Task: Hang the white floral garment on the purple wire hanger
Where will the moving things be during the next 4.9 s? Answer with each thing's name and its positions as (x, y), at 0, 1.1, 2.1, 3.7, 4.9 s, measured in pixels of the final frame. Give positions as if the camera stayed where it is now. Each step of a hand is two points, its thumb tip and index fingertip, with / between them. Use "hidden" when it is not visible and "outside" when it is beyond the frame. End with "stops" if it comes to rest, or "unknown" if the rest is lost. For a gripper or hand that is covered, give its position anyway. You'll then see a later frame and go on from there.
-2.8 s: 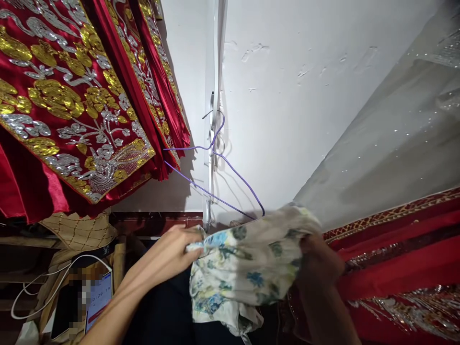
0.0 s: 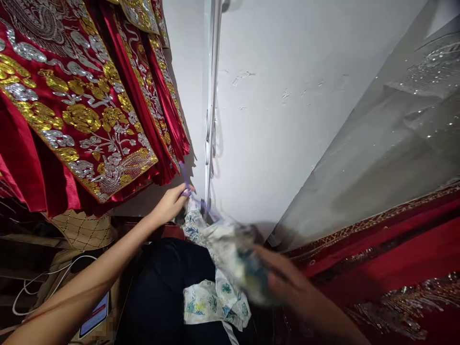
white floral garment: (226, 264) (206, 241) (202, 230) (214, 232) (212, 257)
purple wire hanger: (195, 195) (205, 188) (200, 187) stops
left hand: (188, 193)/(193, 191) (163, 238)/(172, 229) (198, 260)/(202, 250) unknown
right hand: (268, 270)/(244, 255) (267, 208)/(267, 203) (201, 258)/(200, 273) (194, 271)/(195, 293) (246, 220)/(246, 212)

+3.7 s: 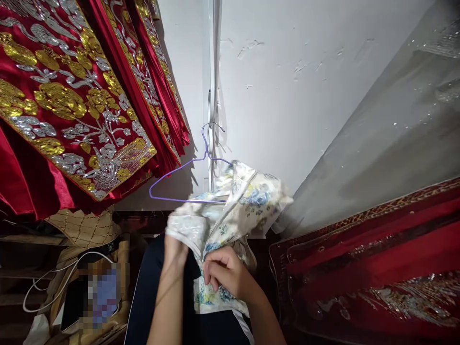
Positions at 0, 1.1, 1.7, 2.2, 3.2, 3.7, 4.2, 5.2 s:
white floral garment: (223, 225) (226, 256) (216, 244) (217, 248) (234, 229) (226, 230) (225, 220) (210, 235)
purple wire hanger: (205, 178) (205, 178) (205, 178) (205, 178) (217, 166) (210, 167) (205, 163) (234, 175)
right hand: (204, 267)/(208, 291) (265, 213)/(262, 204) (220, 182)/(217, 186) (228, 191)/(245, 198) (279, 175)/(280, 168) unknown

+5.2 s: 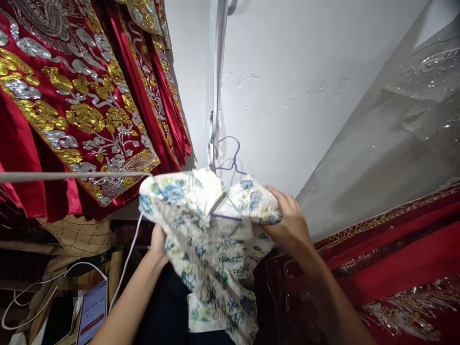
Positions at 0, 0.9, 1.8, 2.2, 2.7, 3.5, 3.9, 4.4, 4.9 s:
white floral garment: (208, 244) (211, 246) (207, 243) (206, 237) (207, 236) (210, 239) (224, 278) (213, 258) (222, 290)
purple wire hanger: (231, 187) (212, 186) (206, 184) stops
left hand: (174, 207)/(188, 202) (193, 237)/(190, 225) (182, 255)/(164, 250) (216, 265)/(215, 261) (212, 259)/(209, 264) (179, 220)/(181, 226) (232, 252)/(231, 262) (243, 266)/(254, 260) (206, 247)/(229, 267)
right hand: (257, 214)/(264, 184) (246, 223)/(255, 199) (231, 244)/(231, 259) (211, 257)/(214, 273) (229, 182)/(227, 191) (206, 261)/(209, 279) (250, 244)/(230, 245) unknown

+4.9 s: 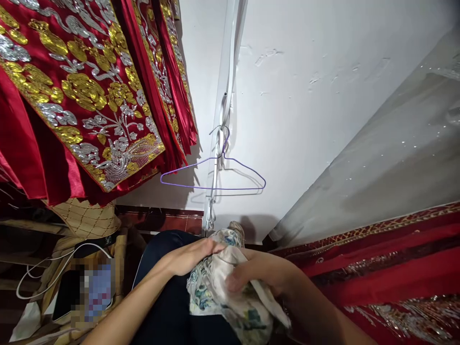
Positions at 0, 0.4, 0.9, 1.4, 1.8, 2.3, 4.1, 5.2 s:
white floral garment: (229, 286) (231, 249) (220, 264) (238, 274) (223, 257) (226, 250) (221, 235) (226, 278)
purple wire hanger: (217, 173) (217, 173) (217, 173) (217, 173) (217, 173) (250, 179) (227, 166) (227, 210)
left hand: (213, 241)/(235, 261) (183, 236)/(183, 236) (194, 244)/(199, 246) unknown
right hand: (227, 283)/(222, 279) (253, 211)/(250, 215) (240, 198)/(244, 204) (250, 208)/(254, 213) (262, 206)/(272, 211) (254, 215)/(260, 225) (253, 231)/(248, 228) unknown

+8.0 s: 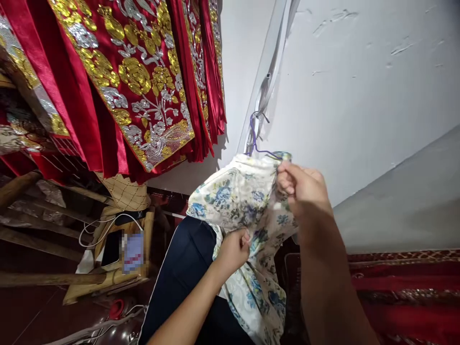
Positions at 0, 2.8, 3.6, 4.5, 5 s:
white floral garment: (248, 225) (236, 248) (242, 253) (266, 231) (265, 235)
purple wire hanger: (260, 151) (260, 151) (272, 169) (259, 157) (261, 156)
left hand: (248, 245)/(250, 246) (211, 200)/(207, 208) (207, 174)/(216, 163) (207, 168)/(210, 169) (219, 165)/(220, 157)
right hand: (278, 166)/(277, 176) (250, 178)/(247, 178) (272, 214)/(264, 193) (336, 175)/(330, 170) unknown

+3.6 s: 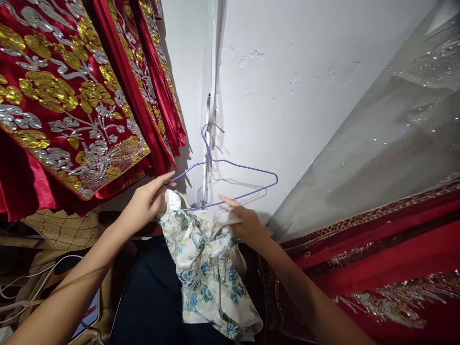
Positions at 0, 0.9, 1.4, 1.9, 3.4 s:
white floral garment: (208, 268) (229, 238) (228, 243) (229, 234) (209, 229)
purple wire hanger: (216, 182) (209, 170) (206, 171) (199, 159) (232, 175)
left hand: (165, 191)/(175, 178) (165, 185)/(170, 185) (177, 180)/(178, 171) (169, 182)/(167, 182) (154, 198)/(168, 188)
right hand: (233, 220)/(224, 200) (274, 177)/(271, 173) unknown

